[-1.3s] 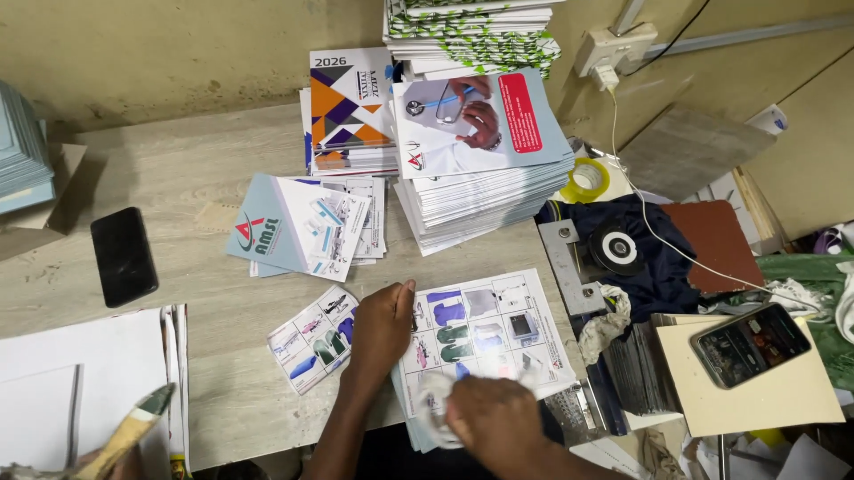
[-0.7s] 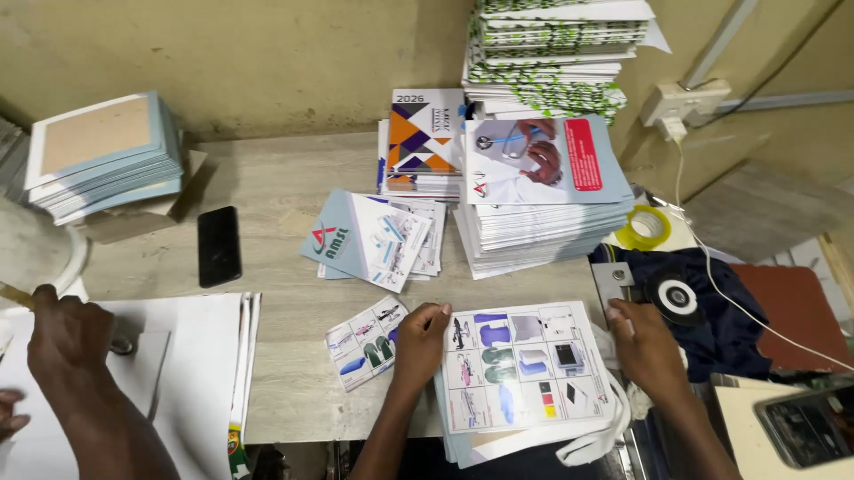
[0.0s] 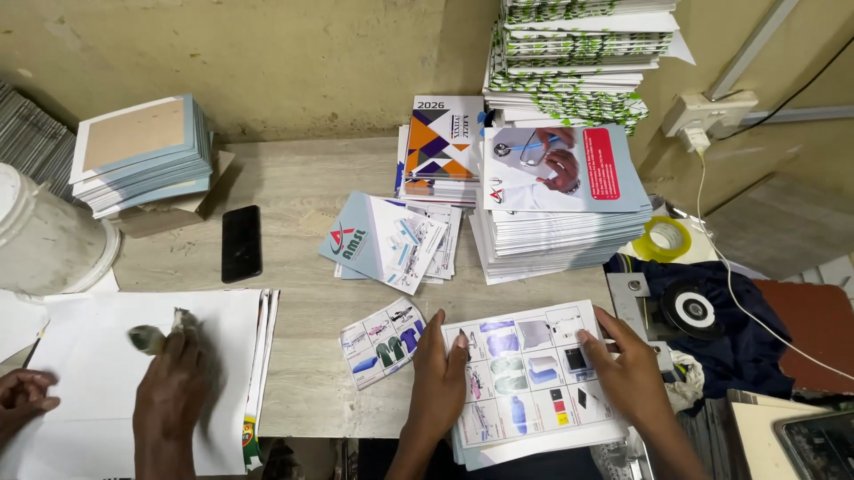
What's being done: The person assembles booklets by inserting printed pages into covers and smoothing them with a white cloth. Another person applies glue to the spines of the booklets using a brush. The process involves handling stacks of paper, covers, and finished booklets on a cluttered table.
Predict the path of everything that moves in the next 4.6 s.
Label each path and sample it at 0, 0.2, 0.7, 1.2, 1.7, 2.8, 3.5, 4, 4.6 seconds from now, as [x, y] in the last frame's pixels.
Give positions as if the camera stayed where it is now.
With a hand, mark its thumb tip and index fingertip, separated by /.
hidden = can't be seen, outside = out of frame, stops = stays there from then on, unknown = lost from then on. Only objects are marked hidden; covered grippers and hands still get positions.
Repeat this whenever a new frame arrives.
booklet cover lined with a printed product page: [526, 373] [531, 375] [534, 378] [475, 348] [375, 236] [372, 243] stops
printed product page: [383, 341] [383, 341] [383, 341] [383, 341] [383, 341] [378, 385] [502, 444] [539, 407] [539, 400]
blue-edged cardboard booklet cover: hidden hidden hidden [520, 393] [520, 393] [520, 393] [520, 393] [520, 393] [537, 376]
left hand: [460, 337]/[442, 312] [473, 341]/[435, 307] [476, 348]/[430, 308] [396, 363]/[409, 356] [345, 253]/[331, 259] [353, 361]/[362, 362] [440, 421]/[441, 423] [450, 361]/[454, 366] [458, 358]/[441, 333]
right hand: [581, 334]/[596, 305] [588, 338]/[611, 305] [599, 343]/[619, 310] [557, 341]/[549, 317] [430, 267]/[449, 240] [515, 385]/[503, 361] [569, 464]/[568, 462] [598, 338]/[603, 353] [582, 344]/[590, 330]

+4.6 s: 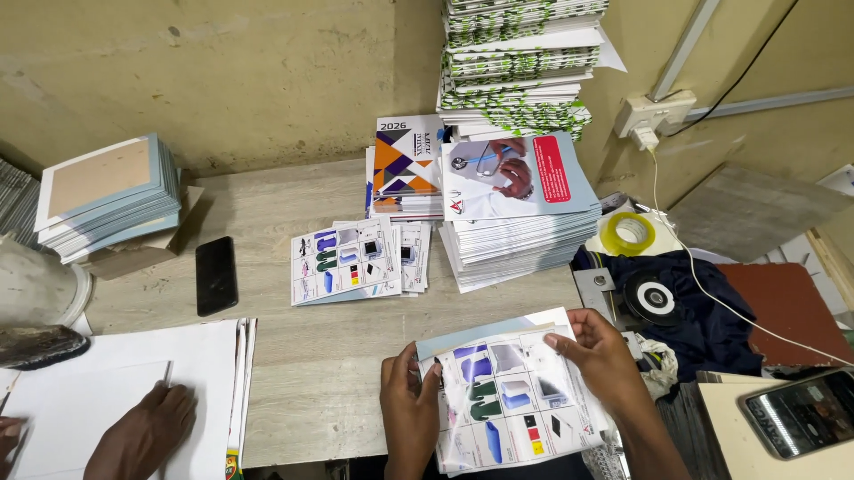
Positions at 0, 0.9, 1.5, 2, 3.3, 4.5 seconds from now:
printed product page: [514, 399] [509, 426] [517, 431] [516, 440] [529, 445] [523, 442]
blue-edged cardboard booklet cover: [500, 373] [506, 411] [509, 426] [505, 441] [519, 452] [533, 444]
left hand: [433, 366]/[415, 344] [417, 397]/[412, 372] [423, 398]/[425, 383] [420, 399]/[427, 394] [431, 406]/[443, 398] [421, 399]/[431, 395]
right hand: [548, 340]/[556, 326] [588, 357]/[567, 340] [594, 358]/[597, 388] [594, 362]/[592, 389] [613, 369]/[596, 387] [602, 369]/[608, 407]

